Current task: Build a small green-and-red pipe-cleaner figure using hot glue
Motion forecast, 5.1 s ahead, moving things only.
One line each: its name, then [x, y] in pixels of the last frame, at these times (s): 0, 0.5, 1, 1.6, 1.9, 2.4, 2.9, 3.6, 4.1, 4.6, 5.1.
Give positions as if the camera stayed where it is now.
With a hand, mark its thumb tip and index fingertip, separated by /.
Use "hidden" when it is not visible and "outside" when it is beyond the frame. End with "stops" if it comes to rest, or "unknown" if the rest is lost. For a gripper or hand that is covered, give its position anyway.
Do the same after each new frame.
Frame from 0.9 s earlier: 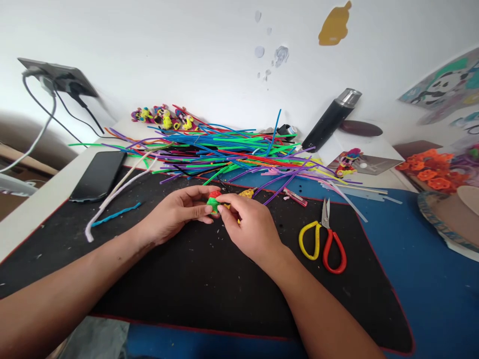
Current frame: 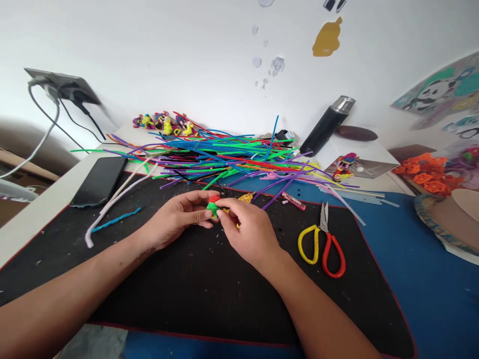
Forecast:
green-and-red pipe-cleaner figure: [213, 207] [213, 208] [212, 206] [212, 202] [209, 197] [210, 198] [211, 197] [213, 200] stops
left hand: [216, 214]/[219, 197] [216, 214]/[219, 197] [215, 213]/[218, 195] [213, 209]/[215, 190] [213, 207]/[214, 185] [213, 208]/[214, 185] [213, 209]/[215, 187] stops
right hand: [220, 212]/[213, 206] [220, 213]/[212, 207] [222, 210]/[215, 204] [224, 209]/[217, 203] [228, 204]/[221, 202] [232, 200]/[225, 200] [230, 201]/[224, 201] [229, 203]/[223, 204] stops

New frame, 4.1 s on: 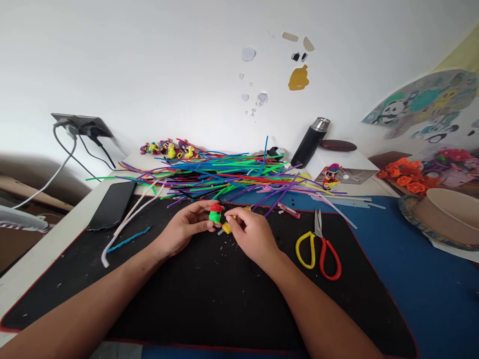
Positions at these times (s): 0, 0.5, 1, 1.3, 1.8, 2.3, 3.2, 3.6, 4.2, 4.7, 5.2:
left hand: [216, 224]/[218, 204] [216, 224]/[218, 204] [216, 225]/[218, 205] [217, 227]/[218, 206] [218, 227]/[219, 207] [219, 230]/[221, 209] [221, 231]/[223, 211] [222, 232]/[223, 212] [220, 230]/[221, 211] [218, 224]/[217, 207] [218, 222]/[218, 209]
right hand: [229, 217]/[224, 219] [230, 217]/[224, 218] [229, 217]/[224, 219] [228, 219]/[224, 219] [227, 220]/[224, 221] [227, 221]/[223, 221] [228, 222]/[225, 224] [228, 225]/[227, 228] [229, 226]/[228, 227] [234, 214]/[234, 219] [229, 217]/[229, 221]

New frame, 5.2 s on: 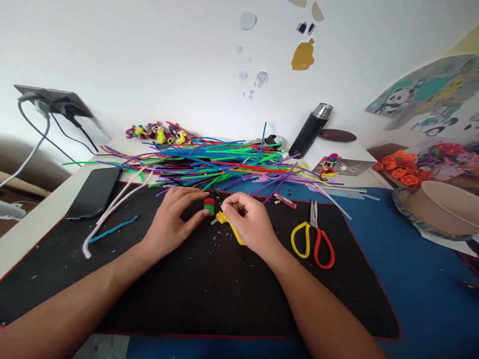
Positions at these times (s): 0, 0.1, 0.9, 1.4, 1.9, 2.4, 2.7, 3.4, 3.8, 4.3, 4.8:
left hand: [211, 211]/[211, 198] [209, 211]/[209, 201] [210, 219]/[209, 220] [209, 218]/[210, 220] [207, 217]/[210, 218] [188, 197]/[187, 204] [205, 212]/[205, 213] [208, 217]/[207, 220] [205, 216]/[205, 221] [196, 199]/[191, 211] [208, 217]/[208, 219]
right hand: [222, 206]/[222, 210] [221, 208]/[221, 212] [213, 221]/[214, 224] [216, 221]/[215, 224] stops

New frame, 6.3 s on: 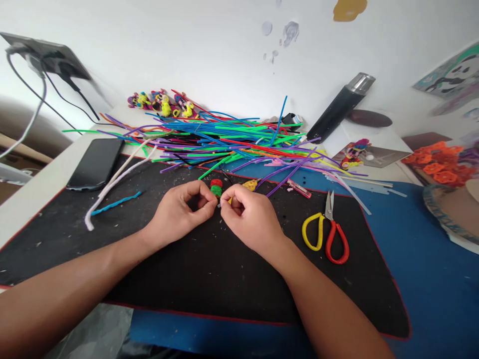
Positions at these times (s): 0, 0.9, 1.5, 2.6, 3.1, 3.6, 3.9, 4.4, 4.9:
left hand: [216, 202]/[210, 208] [213, 202]/[210, 207] [218, 200]/[217, 204] [225, 191]/[219, 193] [242, 167]/[236, 168] [249, 175]/[239, 176] [247, 176]/[238, 177] stops
right hand: [223, 205]/[224, 207] [223, 207]/[223, 208] [224, 203]/[225, 206] [228, 193]/[229, 196] [242, 168]/[244, 173] [246, 177]/[247, 182] [245, 178]/[246, 183] stops

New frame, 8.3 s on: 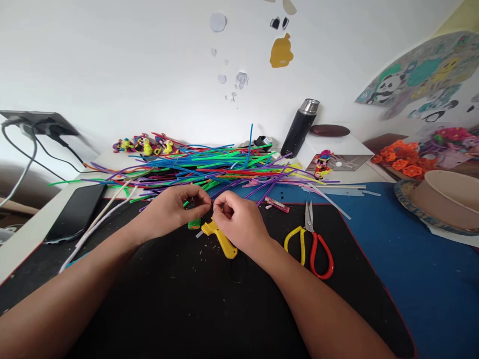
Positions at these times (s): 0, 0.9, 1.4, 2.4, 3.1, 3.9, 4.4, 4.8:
pink lighter: [278, 204] [278, 204] [279, 202] [280, 196] [206, 191] [206, 204] [222, 196] [221, 201]
left hand: [214, 207]/[208, 209] [212, 200]/[204, 204] [207, 194]/[198, 198] [204, 195]/[197, 196] [198, 189]/[193, 191] [204, 190]/[198, 193] [209, 194]/[202, 197] [212, 195]/[203, 199]
right hand: [215, 210]/[216, 211] [218, 202]/[218, 206] [253, 200]/[250, 200] [275, 202]/[285, 208] [204, 195]/[217, 200] [210, 200]/[214, 206] [225, 188]/[225, 197] [219, 192]/[222, 202]

